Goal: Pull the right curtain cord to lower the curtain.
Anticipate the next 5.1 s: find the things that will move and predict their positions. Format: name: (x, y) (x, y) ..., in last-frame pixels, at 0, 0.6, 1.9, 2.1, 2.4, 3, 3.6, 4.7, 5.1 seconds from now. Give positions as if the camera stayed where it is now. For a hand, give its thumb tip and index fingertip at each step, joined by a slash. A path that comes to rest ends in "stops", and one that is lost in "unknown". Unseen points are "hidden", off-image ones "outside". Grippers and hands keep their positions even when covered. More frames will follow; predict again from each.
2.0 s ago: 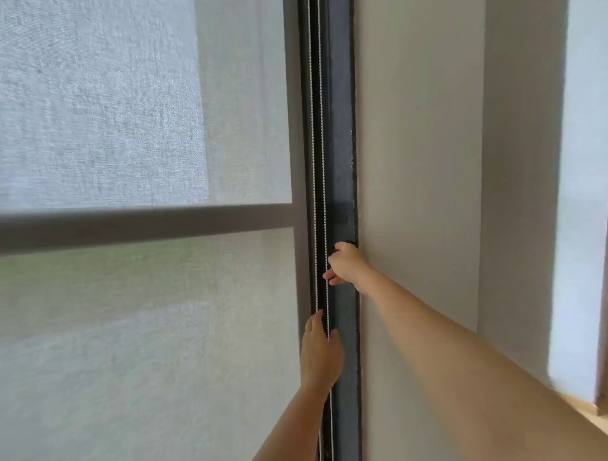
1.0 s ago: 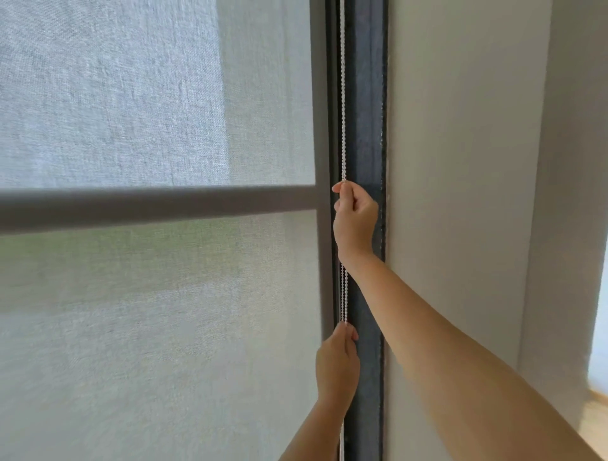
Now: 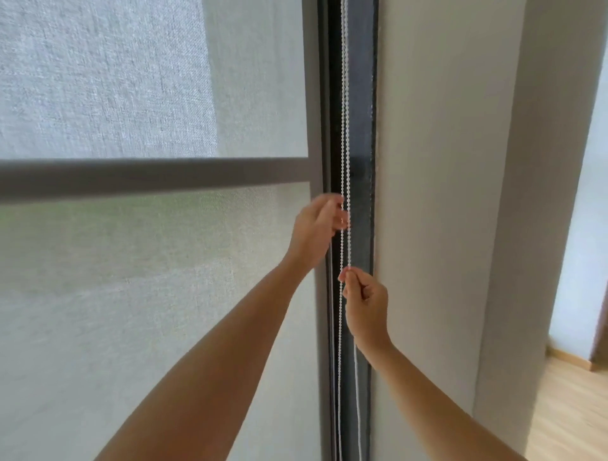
white beaded blind cord: (347, 233) (323, 236) (352, 251) (338, 255) (325, 213) (345, 256) (354, 251) (342, 232) (338, 235)
grey fabric roller blind: (161, 228) (158, 224) (159, 246) (158, 245) (158, 230) (145, 234) (145, 209) (121, 137) (127, 114)
left hand: (331, 204)/(345, 204) (321, 287)/(337, 301) (338, 207)/(346, 191) (337, 143)/(346, 143) (320, 224)/(338, 226) (332, 365)/(348, 357) (320, 280)/(335, 273) (335, 308)/(352, 319) (334, 361)/(352, 375)
right hand: (351, 273)/(338, 284) (342, 408)/(327, 394) (353, 291)/(340, 300) (342, 351)/(329, 355) (347, 390)/(332, 386) (344, 141)/(329, 147) (356, 291)/(343, 304) (355, 62)/(331, 50) (335, 124)/(319, 125)

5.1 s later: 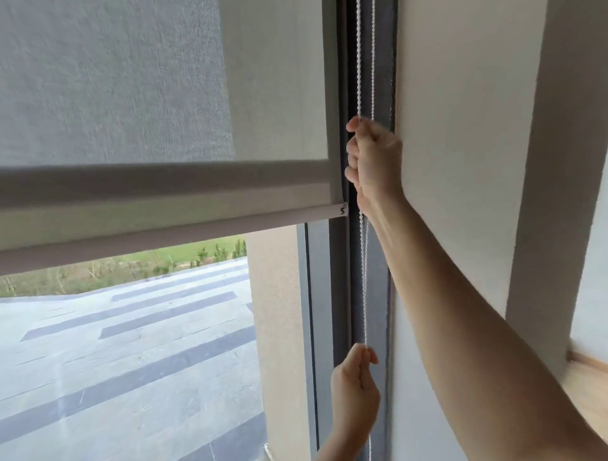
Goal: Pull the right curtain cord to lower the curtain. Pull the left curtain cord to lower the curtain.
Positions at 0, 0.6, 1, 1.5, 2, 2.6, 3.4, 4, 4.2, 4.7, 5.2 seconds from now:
white beaded blind cord: (363, 233) (377, 240) (374, 241) (375, 240) (375, 245) (354, 249) hidden hidden hidden hidden hidden
grey fabric roller blind: (171, 124) (172, 116) (168, 103) (161, 96) outside stops
left hand: (357, 354)/(375, 366) (363, 394)/(375, 402) (367, 417)/(373, 424) (376, 409)/(382, 422) (369, 402)/(378, 411) (266, 331)/(267, 317) unknown
right hand: (359, 128)/(346, 130) (378, 191)/(366, 195) (371, 226)/(360, 231) (373, 215)/(359, 219) (378, 211)/(365, 214) (324, 225)/(340, 187) outside unknown

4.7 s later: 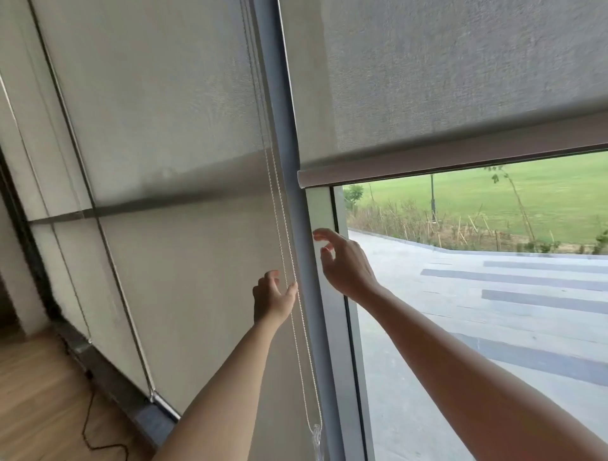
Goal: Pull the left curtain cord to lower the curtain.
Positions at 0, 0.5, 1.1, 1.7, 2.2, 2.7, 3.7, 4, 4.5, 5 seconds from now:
white beaded blind cord: (283, 223) (282, 240) (280, 262) (296, 256) (281, 253) (301, 246) (298, 245) (299, 242) (281, 256) (304, 241)
grey fabric roller blind: (181, 209) (181, 209) (172, 239) (183, 235) (183, 227) (183, 217) (189, 213) (189, 210) (193, 201) (192, 175)
left hand: (294, 283)/(278, 276) (287, 300)/(298, 305) (297, 334)/(305, 339) (278, 318)/(305, 320) (261, 199)/(270, 206) (303, 312)/(302, 327) (305, 371)/(332, 360) (268, 236)/(292, 235) (264, 176)/(273, 178) (302, 306)/(309, 314)
right hand: (327, 247)/(313, 232) (279, 213)/(274, 217) (242, 109)/(223, 117) (305, 291)/(284, 300) (308, 380)/(291, 388) (309, 229)/(298, 235) (280, 143)/(262, 152) (298, 220)/(279, 229) (299, 333)/(284, 343) (324, 257)/(315, 241)

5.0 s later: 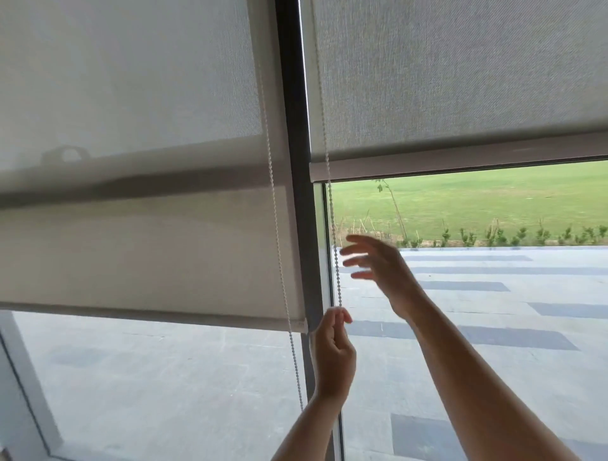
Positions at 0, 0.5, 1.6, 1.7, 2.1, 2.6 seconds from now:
white beaded blind cord: (334, 242) (364, 239) (369, 231) (372, 236) (369, 243) (358, 230)
grey fabric roller blind: (144, 162) (144, 151) (145, 131) (146, 126) (154, 120) (141, 107)
left hand: (334, 314)/(349, 322) (369, 409)/(378, 423) (355, 135)/(377, 129) (360, 155)/(384, 150) (358, 202)/(381, 203) (355, 241)/(377, 243)
right hand: (359, 258)/(345, 241) (355, 92)/(338, 96) (369, 255)/(360, 274) (373, 269)/(366, 290) (373, 308)/(364, 326) (368, 340)/(359, 361)

